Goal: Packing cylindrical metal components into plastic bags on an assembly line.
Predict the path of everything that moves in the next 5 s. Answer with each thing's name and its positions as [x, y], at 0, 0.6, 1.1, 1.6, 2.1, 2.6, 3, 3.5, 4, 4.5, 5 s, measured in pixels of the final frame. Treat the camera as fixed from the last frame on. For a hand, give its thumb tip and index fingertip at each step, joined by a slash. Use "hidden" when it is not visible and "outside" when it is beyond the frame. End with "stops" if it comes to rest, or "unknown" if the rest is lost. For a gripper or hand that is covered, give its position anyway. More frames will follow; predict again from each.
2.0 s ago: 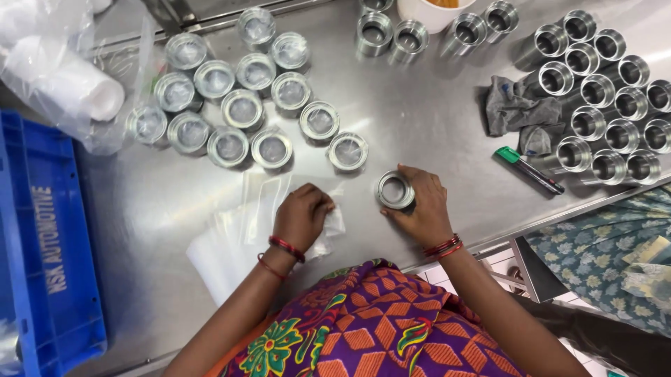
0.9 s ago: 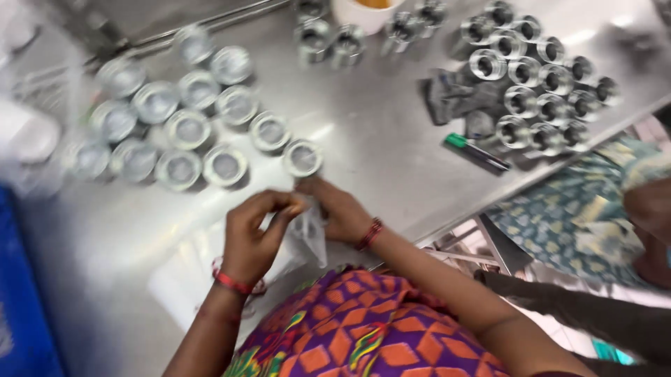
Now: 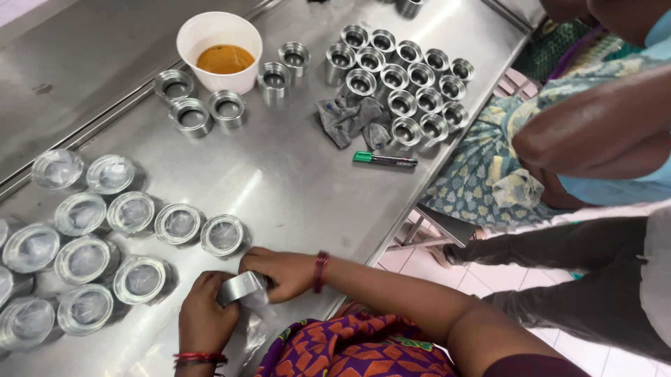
steel ring: [241, 287] [297, 195] [216, 188] stops
steel ring: [294, 58] [294, 58] [290, 45] [291, 120] [275, 215] [266, 253] [250, 279] [245, 274] [239, 269] [232, 216] [230, 215]
steel ring: [274, 80] [274, 80] [275, 69] [260, 130] [242, 164] [242, 164] [242, 164] [242, 164] [242, 164] [242, 164] [282, 224]
small clear plastic bag: [252, 302] [297, 195] [216, 188] stops
small clear plastic bag: hidden hidden hidden hidden [212, 295] [212, 303] [208, 309] [232, 313] [239, 280] [229, 218] [230, 215]
small clear plastic bag: hidden hidden hidden hidden hidden hidden hidden hidden hidden [180, 341] [205, 322]
left hand: [234, 299]/[232, 278] [224, 306]/[209, 288] [217, 319]/[216, 312] [219, 314]/[215, 306] [232, 308]/[230, 302] [225, 299]/[223, 299] [219, 298]/[215, 298] [210, 297]/[208, 294] [243, 280]/[230, 272] [212, 335]/[213, 323] [229, 293]/[230, 292]
right hand: [257, 295]/[246, 271] [298, 204]/[292, 194] [282, 84]/[288, 28] [293, 149]/[274, 101] [284, 237]/[266, 201] [291, 256]/[244, 247] [266, 270]/[265, 244] [237, 307]/[215, 268] [258, 281]/[242, 268] [272, 215]/[242, 194] [285, 240]/[262, 213]

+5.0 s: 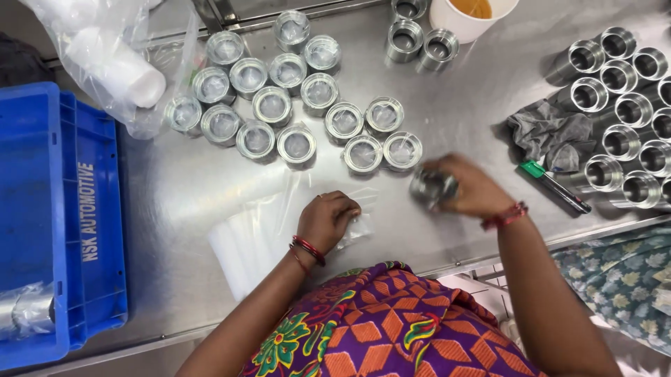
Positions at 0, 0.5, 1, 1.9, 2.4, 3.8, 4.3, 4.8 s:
steel ring: [385, 115] [385, 115] [385, 115] [349, 72] [346, 53] stops
steel ring: [403, 151] [403, 151] [403, 151] [367, 102] [353, 89] stops
steel ring: [432, 185] [393, 220] [371, 207] [371, 140] [362, 125] stops
steel ring: [438, 49] [438, 49] [438, 49] [438, 49] [424, 70] [349, 210] [384, 198] [393, 150]
small clear plastic bag: [385, 115] [385, 115] [385, 115] [349, 72] [346, 53] stops
small clear plastic bag: [403, 151] [403, 151] [403, 151] [367, 102] [353, 89] stops
small clear plastic bag: [354, 218] [381, 222] [372, 216] [371, 140] [362, 125] stops
small clear plastic bag: hidden hidden hidden hidden [320, 238] [349, 232] [383, 198] [393, 150]
left hand: [355, 210]/[356, 209] [376, 210]/[374, 207] [360, 213]/[361, 194] [326, 233]/[330, 228] [327, 226]/[322, 224] [339, 224]/[336, 202] [338, 221]/[331, 196] [342, 238]/[344, 230]
right hand: [425, 200]/[421, 165] [376, 241]/[367, 192] [373, 219]/[380, 198] [372, 162]/[381, 110] [414, 99]/[429, 53] [347, 217]/[355, 203] [395, 202]/[392, 188] [389, 64]/[380, 16]

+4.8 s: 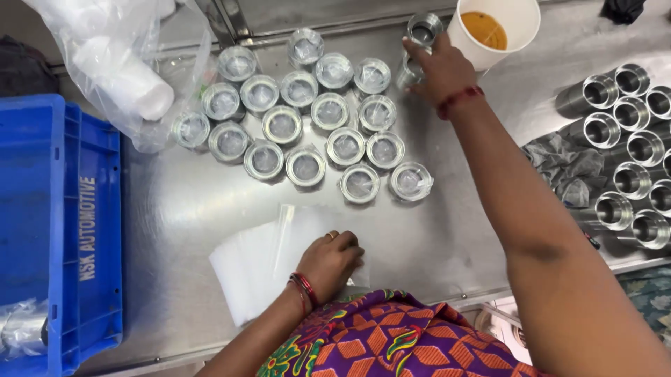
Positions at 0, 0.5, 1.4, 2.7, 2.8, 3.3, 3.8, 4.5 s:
steel ring: [413, 69] [480, 147] [392, 240] [407, 216] stops
steel ring: [424, 29] [424, 29] [424, 29] [409, 37] [408, 38] [463, 162] [384, 269] [327, 254]
small clear plastic bag: [356, 267] [367, 246] [383, 247] [407, 216] stops
small clear plastic bag: hidden hidden hidden [351, 263] [358, 250] [356, 247] [352, 244] [301, 290]
left hand: [358, 263]/[361, 254] [368, 239]/[367, 239] [374, 251]/[375, 236] [352, 261]/[350, 255] [353, 259]/[351, 251] [355, 241]/[352, 237] [348, 257]/[346, 250] [297, 254]/[292, 249]
right hand: [411, 90]/[405, 44] [464, 166]/[475, 129] [376, 240]/[383, 227] [407, 50]/outside [406, 50]/[400, 9] [450, 182]/[458, 142] [391, 281]/[395, 246] [334, 243]/[350, 227]

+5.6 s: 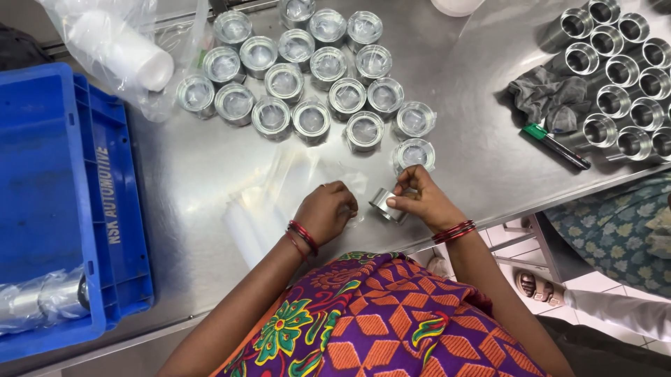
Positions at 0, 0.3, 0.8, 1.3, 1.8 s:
steel ring: [388, 205] [388, 207] [385, 209] [370, 207] hidden
small clear plastic bag: [352, 201] [351, 202] [353, 210] [359, 208] [389, 205]
left hand: [353, 210]/[354, 206] [351, 207]/[351, 202] [358, 215]/[357, 206] [363, 196]/[365, 191] [364, 202]/[363, 195]
right hand: [390, 203]/[399, 180] [392, 206]/[401, 182] [391, 209]/[400, 183] [384, 199]/[396, 185] [365, 195]/[370, 185]

